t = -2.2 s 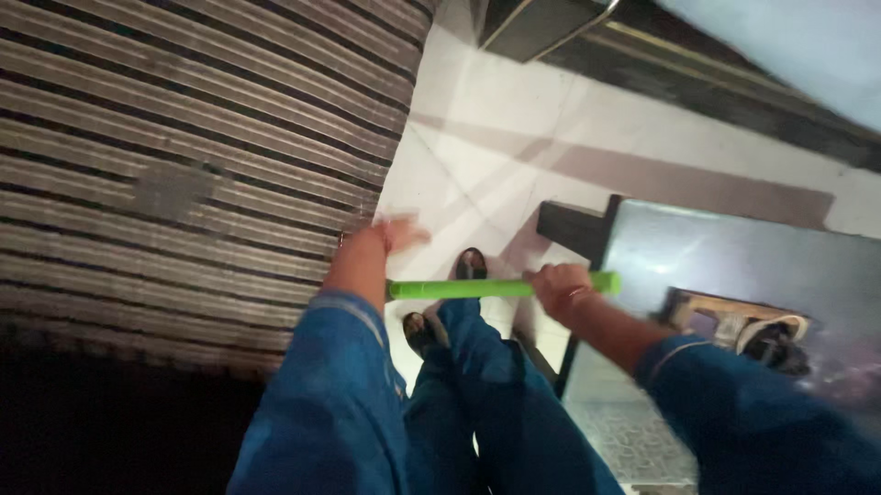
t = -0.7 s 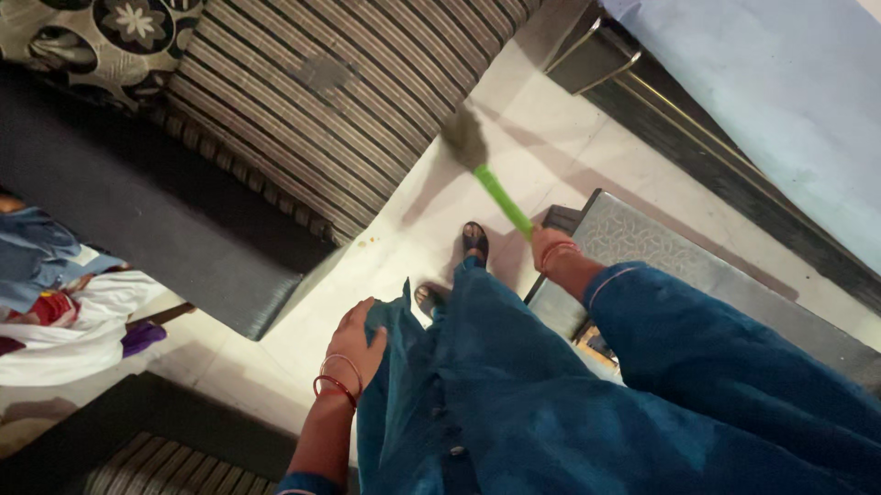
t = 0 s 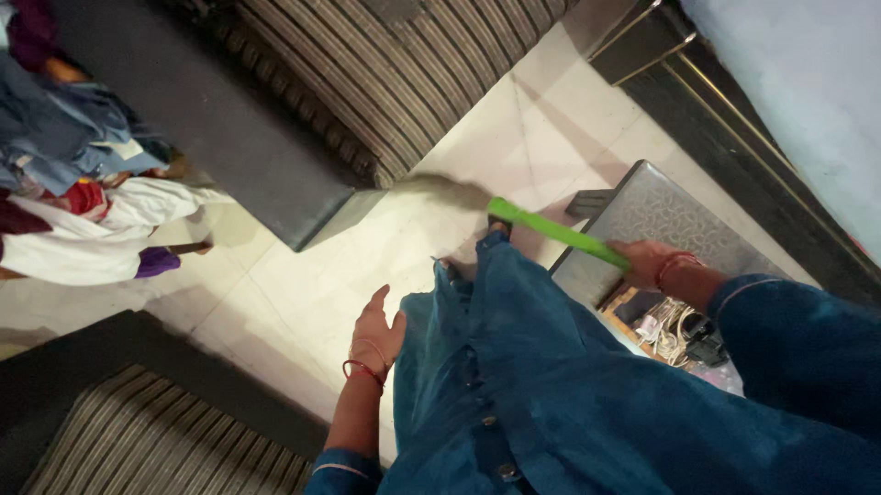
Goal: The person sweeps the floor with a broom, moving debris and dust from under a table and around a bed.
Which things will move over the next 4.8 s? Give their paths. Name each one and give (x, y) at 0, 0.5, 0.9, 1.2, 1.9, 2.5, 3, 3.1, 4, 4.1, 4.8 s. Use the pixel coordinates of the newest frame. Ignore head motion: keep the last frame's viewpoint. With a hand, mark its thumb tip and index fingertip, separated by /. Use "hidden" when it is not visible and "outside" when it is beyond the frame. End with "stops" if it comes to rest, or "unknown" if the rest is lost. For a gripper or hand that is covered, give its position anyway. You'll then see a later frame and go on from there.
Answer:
broom with green handle: (512, 214) (436, 271) (468, 242) (478, 235) (504, 206) (629, 140) (623, 130) (651, 140) (656, 110) (648, 98) (754, 203)
left hand: (400, 312)/(384, 284) (391, 344)/(377, 319) (397, 334)/(379, 305) (409, 318)/(389, 284) (435, 265)/(424, 227) (516, 159)/(520, 120) (561, 101)/(572, 65) (576, 90)/(590, 54) outside outside outside
right hand: (621, 272)/(600, 248) (502, 289)/(503, 286) (544, 281)/(537, 269) (520, 285)/(515, 274) (542, 250)/(537, 245) (570, 186)/(591, 183) (617, 171)/(612, 166) (635, 177)/(627, 177) (657, 176)/(653, 165) (632, 165)/(628, 157) (710, 232)/(703, 235)

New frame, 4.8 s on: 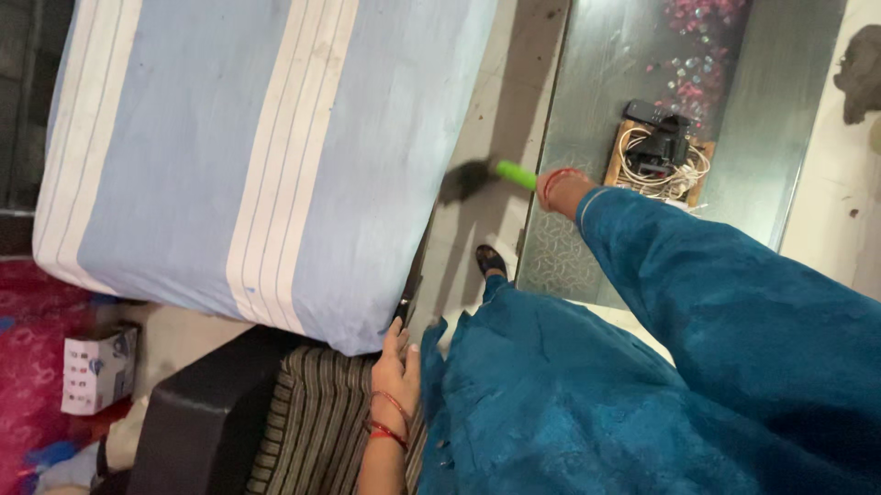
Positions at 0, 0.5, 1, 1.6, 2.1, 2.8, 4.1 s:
broom with green handle: (507, 170) (530, 104) (496, 189) (459, 310) (470, 208) (485, 232) (536, 49)
left hand: (413, 347)/(396, 318) (413, 314)/(398, 284) (394, 323)/(388, 289) (361, 363)/(360, 332) (343, 376)/(341, 345) (356, 344)/(357, 311) (417, 218)/(416, 193)
right hand: (555, 203)/(556, 199) (550, 169)/(550, 149) (505, 254)/(517, 233) (457, 299)/(458, 304) (451, 238)/(457, 234) (470, 242)/(472, 246) (515, 123)/(529, 117)

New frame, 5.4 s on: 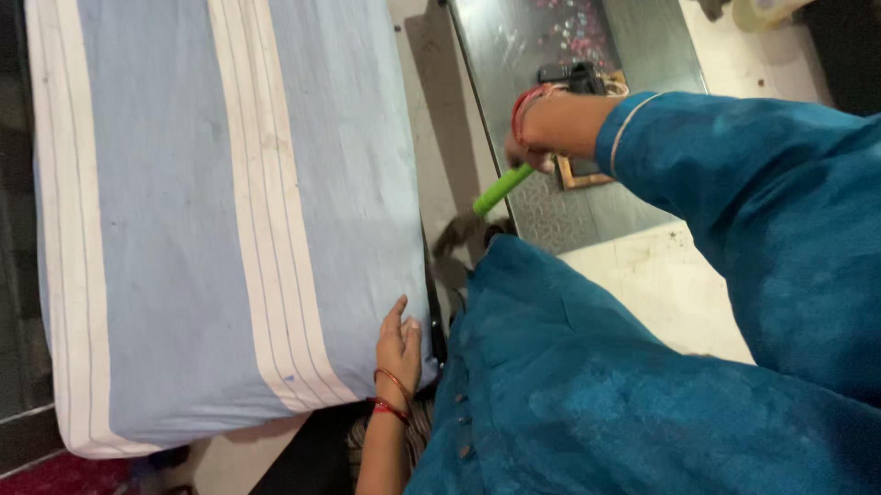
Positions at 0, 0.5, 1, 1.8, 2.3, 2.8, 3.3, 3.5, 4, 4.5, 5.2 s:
broom with green handle: (489, 199) (483, 243) (475, 177) (507, 206) (472, 163) (468, 94) (473, 169) (457, 143) (440, 148) (435, 115) (414, 15)
left hand: (413, 322)/(403, 299) (414, 337)/(405, 312) (425, 301)/(416, 277) (448, 267)/(441, 247) (450, 247)/(439, 233) (453, 225)/(442, 214) (448, 204)/(441, 191) (433, 202)/(428, 188) (386, 190)/(386, 174) (370, 156)/(370, 146) (379, 60)/(377, 60)
right hand: (540, 177)/(519, 169) (554, 254)/(536, 245) (533, 195)/(522, 190) (577, 190)/(566, 189) (538, 173)/(529, 168) (511, 137)/(508, 136) (514, 210)/(505, 202) (491, 186)/(485, 179) (468, 199)/(462, 185) (448, 164)/(454, 148) (420, 65)/(427, 56)

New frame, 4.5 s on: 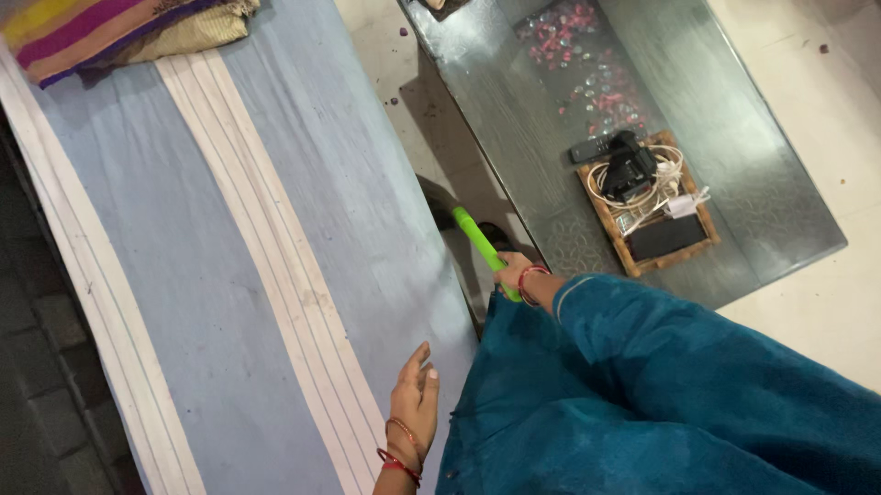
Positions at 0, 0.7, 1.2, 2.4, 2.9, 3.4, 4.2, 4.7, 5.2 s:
broom with green handle: (468, 226) (418, 123) (412, 102) (391, 13) (461, 161) (416, 133) (413, 139) (396, 71) (390, 112)
left hand: (432, 368)/(425, 342) (414, 261)/(408, 247) (411, 251)/(404, 237) (421, 245)/(414, 230) (424, 263)/(416, 242) (431, 297)/(422, 277) (423, 258)/(414, 243) (426, 247)/(417, 230) (428, 255)/(418, 240)
right hand: (495, 280)/(495, 253) (439, 179)/(443, 159) (427, 155)/(436, 139) (425, 95)/(429, 70) (468, 242)/(482, 229) (416, 151)/(419, 153) (418, 166)/(421, 173) (425, 150)/(434, 130) (388, 130)/(392, 133)

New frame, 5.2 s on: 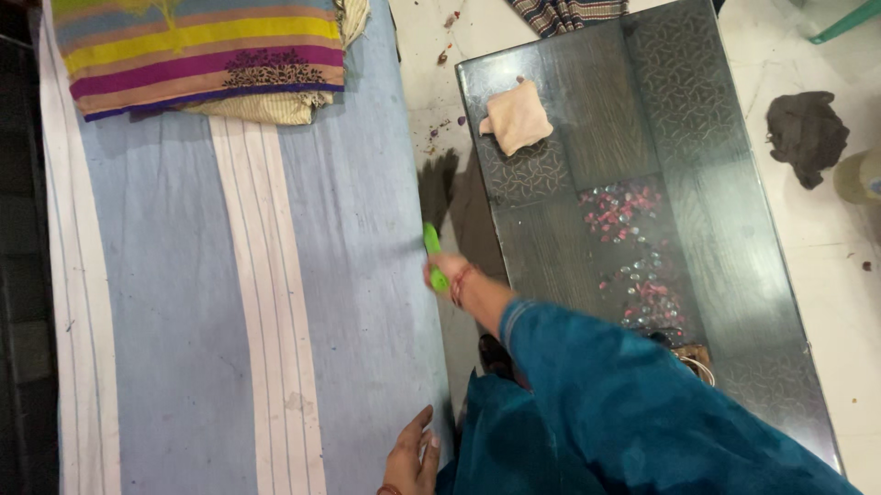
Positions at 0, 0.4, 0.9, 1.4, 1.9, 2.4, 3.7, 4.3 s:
broom with green handle: (431, 238) (429, 169) (449, 240) (448, 263) (494, 425) outside outside outside
left hand: (431, 438)/(425, 408) (432, 443)/(426, 413) (434, 438)/(427, 409) (434, 481)/(429, 446) outside outside outside outside
right hand: (424, 256)/(427, 259) (426, 248)/(439, 230) (454, 276)/(454, 279) (475, 334)/(484, 309) (529, 469)/(529, 444) outside outside outside

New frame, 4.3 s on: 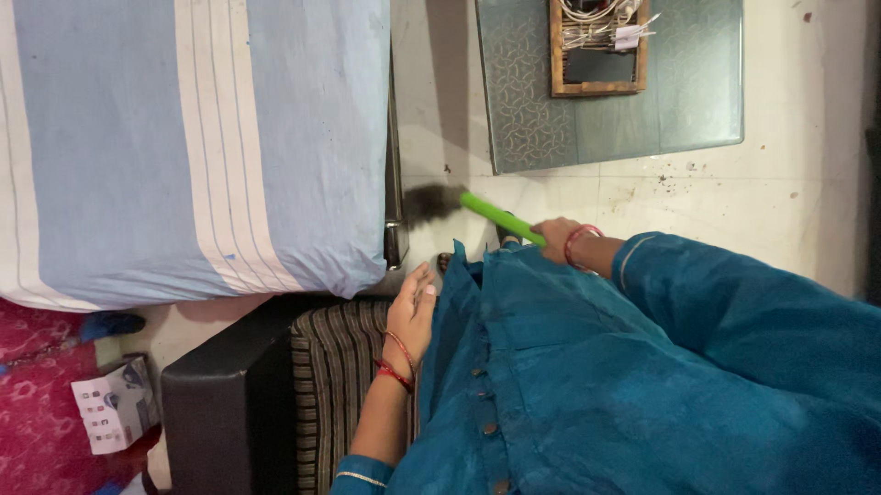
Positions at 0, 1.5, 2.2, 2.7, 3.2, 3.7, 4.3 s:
broom with green handle: (479, 206) (487, 188) (462, 187) (461, 216) (457, 103) (471, 25) (455, 68)
left hand: (429, 287)/(425, 263) (420, 295)/(417, 270) (404, 302)/(402, 278) (398, 276)/(397, 252) (389, 231)/(386, 211) (402, 165)/(398, 150) (400, 146)/(396, 131)
right hand: (545, 250)/(532, 231) (509, 241)/(510, 222) (507, 234)/(505, 219) (523, 237)/(507, 223) (523, 133)/(513, 128) (547, 45)/(533, 33) (547, 68)/(534, 68)

